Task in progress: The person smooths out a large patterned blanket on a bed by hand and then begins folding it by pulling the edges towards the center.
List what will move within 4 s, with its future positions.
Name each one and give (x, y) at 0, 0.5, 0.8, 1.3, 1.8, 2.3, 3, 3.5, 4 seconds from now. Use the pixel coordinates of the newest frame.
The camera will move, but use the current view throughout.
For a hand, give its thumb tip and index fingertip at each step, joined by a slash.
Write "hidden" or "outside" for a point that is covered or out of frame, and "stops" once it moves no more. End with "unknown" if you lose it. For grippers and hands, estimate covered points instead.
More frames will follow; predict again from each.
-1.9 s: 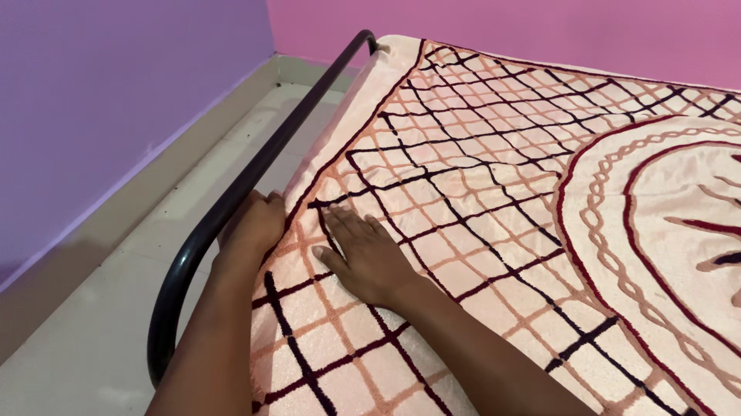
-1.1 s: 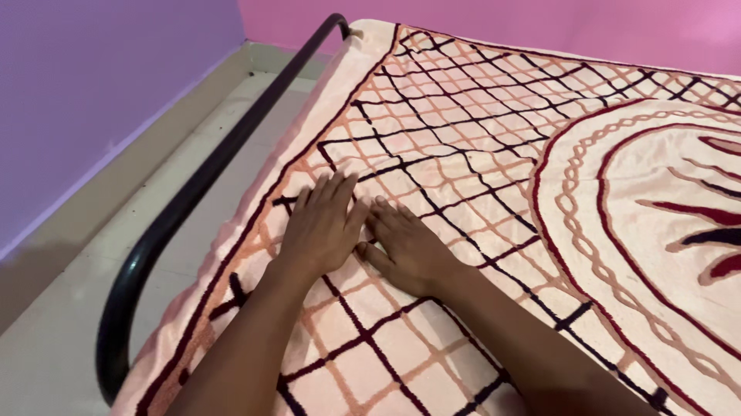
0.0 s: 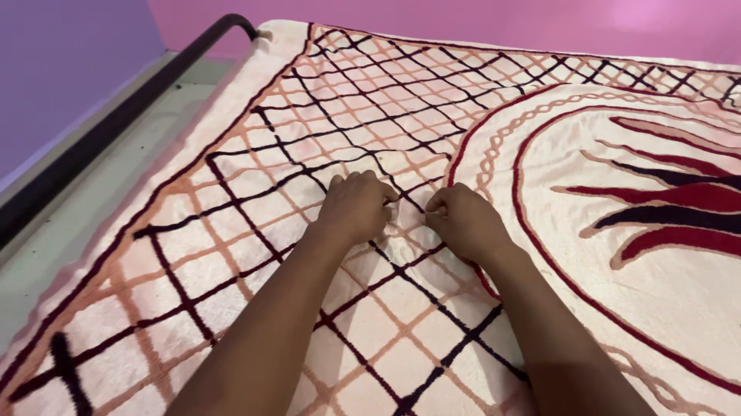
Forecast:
pink patterned blanket: (475, 214) (461, 213) (445, 209) (458, 217) (480, 231) (479, 229) (469, 223) (457, 219) (465, 221)
left hand: (384, 210)/(392, 198) (392, 205)/(388, 199) (412, 224)/(409, 209) (416, 223)/(412, 215) (457, 232)/(452, 225) (420, 199)/(414, 190) (412, 179)/(410, 174) (405, 183)/(402, 179) (391, 187)/(386, 176)
right hand: (426, 220)/(433, 212) (421, 208)/(426, 207) (436, 241)/(449, 237) (472, 238)/(481, 226) (490, 229)/(492, 225) (498, 226)/(507, 216) (501, 194)/(494, 189) (476, 193)/(478, 190) (507, 208)/(519, 212)

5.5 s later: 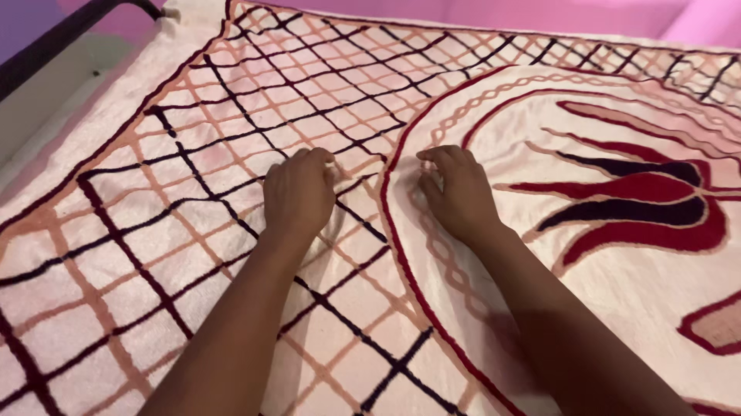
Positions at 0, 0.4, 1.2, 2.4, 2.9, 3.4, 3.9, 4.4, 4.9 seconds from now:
pink patterned blanket: (399, 214) (372, 186) (377, 151) (379, 144) (371, 155) (369, 162) (362, 141) (357, 142) (348, 151)
left hand: (337, 172)/(329, 161) (338, 164)/(331, 164) (334, 155)/(325, 151) (299, 153)/(298, 139) (288, 145)/(290, 141) (235, 158)/(231, 147) (186, 134)/(185, 111) (172, 128)/(182, 123) (283, 143)/(286, 122)
right hand: (423, 176)/(422, 159) (402, 173)/(406, 156) (399, 164)/(406, 145) (395, 150)/(395, 144) (390, 158)/(393, 150) (321, 159)/(322, 151) (305, 133)/(304, 131) (267, 146)/(266, 137) (381, 157)/(371, 134)

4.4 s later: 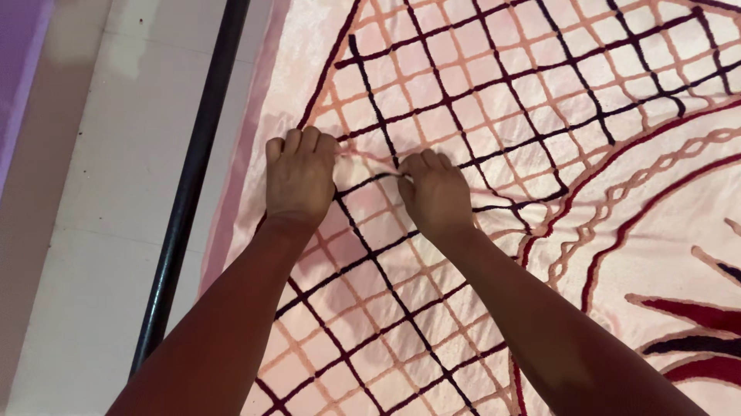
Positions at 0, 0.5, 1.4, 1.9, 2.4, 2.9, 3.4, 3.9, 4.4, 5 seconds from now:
pink patterned blanket: (492, 214) (479, 215) (527, 222) (545, 224) (570, 234) (559, 223) (540, 215) (536, 213) (516, 204) (497, 204)
left hand: (325, 159)/(332, 152) (422, 195)/(429, 172) (523, 222)/(526, 218) (593, 257)/(593, 242) (586, 229)/(597, 215) (561, 201)/(557, 196) (521, 169)/(524, 171) (499, 159)/(509, 142) (476, 152)/(482, 138) (419, 146)/(413, 132)
right hand: (403, 182)/(403, 171) (508, 220)/(507, 192) (589, 231)/(593, 226) (620, 268)/(632, 259) (641, 263)/(644, 249) (617, 233)/(621, 227) (594, 199)/(596, 192) (579, 182)/(584, 160) (544, 184)/(544, 168) (498, 163)/(495, 144)

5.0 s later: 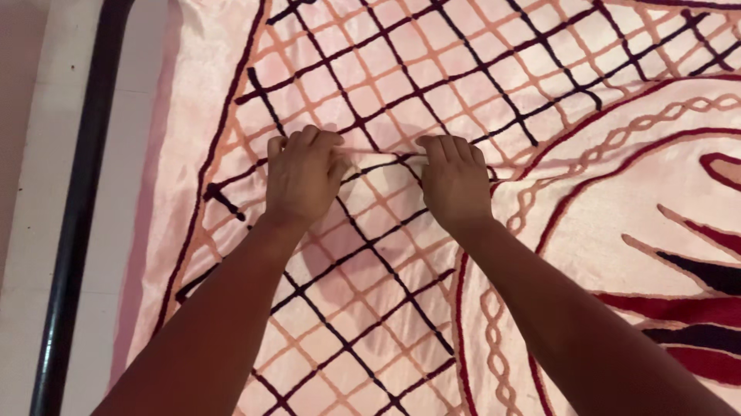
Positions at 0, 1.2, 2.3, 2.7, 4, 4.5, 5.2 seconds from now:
pink patterned blanket: (428, 208) (403, 166) (413, 110) (412, 105) (395, 104) (402, 105) (407, 106)
left hand: (345, 158)/(338, 145) (306, 130)/(301, 122) (307, 123)/(287, 86) (311, 120)/(284, 78) (253, 73)/(259, 67) (316, 101)/(281, 64) (321, 104)/(280, 58)
right hand: (426, 167)/(421, 150) (366, 137)/(368, 122) (362, 132)/(364, 113) (325, 95)/(326, 82) (355, 125)/(353, 92) (357, 125)/(352, 93) (351, 67)/(353, 65)

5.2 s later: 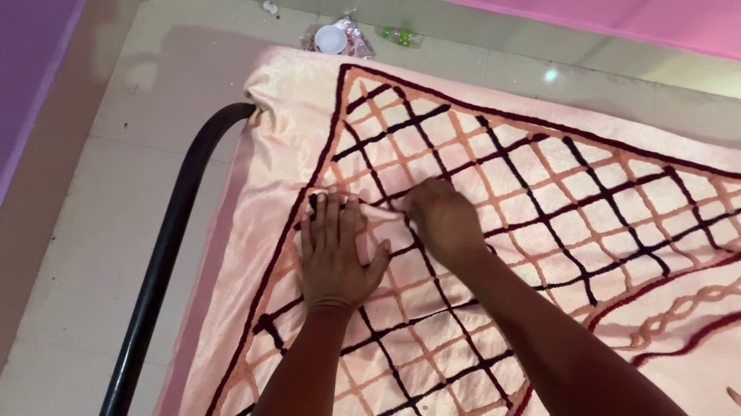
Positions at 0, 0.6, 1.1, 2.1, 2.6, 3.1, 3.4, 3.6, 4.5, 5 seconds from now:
pink patterned blanket: (469, 254) (454, 245) (448, 239) (477, 256) (471, 253) (470, 254) (473, 256) (483, 262) (525, 262) (526, 250)
left hand: (383, 239)/(351, 194) (383, 239)/(347, 190) (385, 238)/(349, 193) (404, 222)/(358, 179) (409, 228)/(359, 181) (416, 227)/(355, 184) (416, 225)/(356, 181) (414, 225)/(358, 180) (483, 226)/(438, 182) (487, 226)/(437, 180)
right hand: (412, 205)/(414, 203) (366, 166)/(369, 156) (327, 157)/(334, 142) (417, 242)/(419, 205) (435, 184)/(434, 186) (442, 193)/(450, 167) (495, 208)/(498, 198) (498, 200)/(509, 185) (509, 263)/(516, 223) (562, 194)/(564, 183)

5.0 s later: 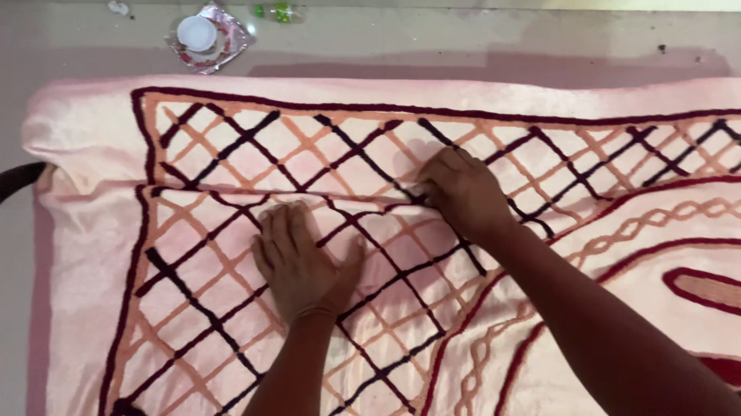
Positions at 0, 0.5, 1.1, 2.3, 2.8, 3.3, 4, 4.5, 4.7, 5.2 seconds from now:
pink patterned blanket: (399, 260) (395, 259) (367, 242) (319, 233) (304, 248) (289, 246) (287, 232) (265, 221) (267, 220) (275, 216)
left hand: (358, 242)/(293, 206) (358, 241)/(298, 204) (338, 239)/(302, 201) (165, 169)/(180, 157) (164, 142)/(172, 128) (76, 168)/(70, 154) (186, 188)/(109, 149) (192, 190)/(113, 147) (196, 191)/(120, 144) (205, 189)/(125, 138)
right hand: (428, 192)/(425, 181) (362, 180)/(367, 151) (320, 181)/(322, 166) (289, 202)/(302, 178) (289, 202)/(299, 181) (291, 203)/(302, 182) (285, 205)/(296, 184) (158, 129)/(150, 106) (178, 83)/(169, 77) (151, 82)/(146, 77)

